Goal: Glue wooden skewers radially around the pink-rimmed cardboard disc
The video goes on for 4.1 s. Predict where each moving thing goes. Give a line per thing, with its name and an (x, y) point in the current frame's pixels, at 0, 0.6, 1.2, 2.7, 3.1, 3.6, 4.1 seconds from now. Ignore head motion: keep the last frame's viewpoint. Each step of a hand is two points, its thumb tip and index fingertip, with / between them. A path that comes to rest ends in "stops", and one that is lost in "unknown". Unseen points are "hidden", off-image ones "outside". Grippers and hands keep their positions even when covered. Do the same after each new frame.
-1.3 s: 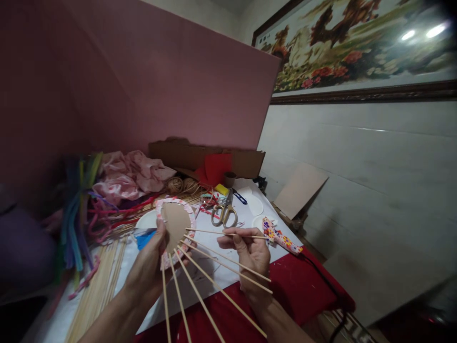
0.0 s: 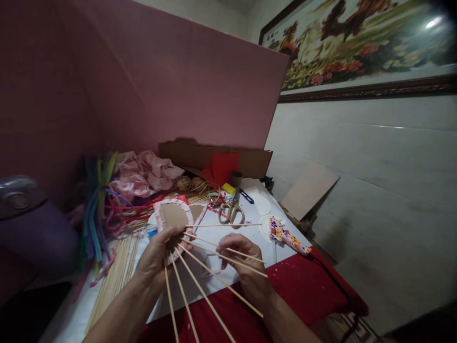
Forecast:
right hand: (223, 252)/(224, 246) (231, 242)/(226, 244) (230, 239)/(231, 233) (230, 244)/(226, 251) (231, 243)/(227, 250) (231, 242)/(227, 250) (232, 240)/(229, 246)

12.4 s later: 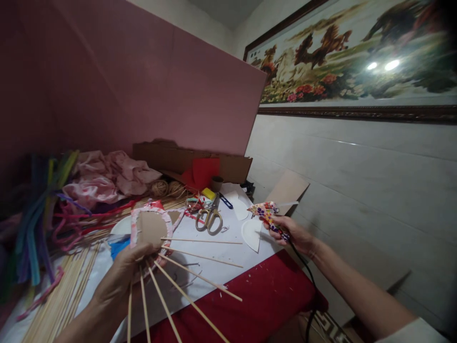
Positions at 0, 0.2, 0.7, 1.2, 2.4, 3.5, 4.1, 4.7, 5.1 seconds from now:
pink-rimmed cardboard disc with skewers: (151, 234) (154, 240) (163, 244) stops
floral-patterned hot glue gun: (268, 214) (261, 216) (219, 236) (202, 237) (198, 237) stops
left hand: (159, 248)/(161, 238) (163, 250)/(165, 242) (170, 258)/(175, 246) (173, 260)/(180, 247) stops
right hand: (270, 218)/(267, 225) (262, 228)/(260, 230) (222, 254)/(216, 254) (205, 254)/(214, 258) (201, 254)/(210, 256) (202, 253)/(209, 255) (200, 254)/(210, 256) (200, 251)/(214, 254) (199, 253)/(213, 254)

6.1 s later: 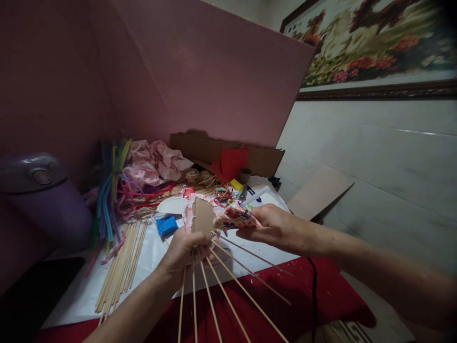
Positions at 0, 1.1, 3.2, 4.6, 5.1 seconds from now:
floral-patterned hot glue gun: (239, 217) (237, 220) (299, 234) (297, 236) (297, 236)
right hand: (241, 232)/(252, 237) (242, 235)/(246, 240) (308, 237)/(304, 237) (249, 248)/(234, 245) (248, 247)/(233, 249)

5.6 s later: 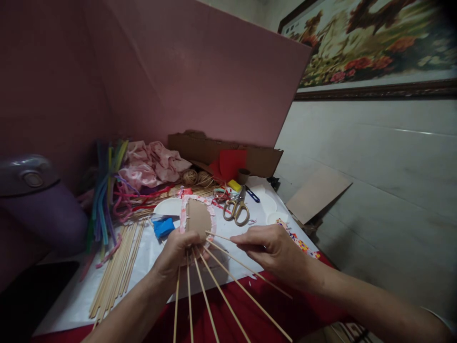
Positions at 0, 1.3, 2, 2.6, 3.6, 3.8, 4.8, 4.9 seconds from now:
left hand: (205, 237)/(207, 233) (203, 238)/(207, 232) (203, 237)/(205, 232) (205, 235)/(207, 232) (201, 234)/(202, 229) (202, 234)/(204, 228) (191, 218)/(202, 215) (192, 217)/(201, 214)
right hand: (245, 246)/(229, 243) (243, 247)/(227, 246) (240, 245)/(226, 244) (239, 232)/(231, 236) (256, 271)/(248, 261) (260, 271)/(243, 262) stops

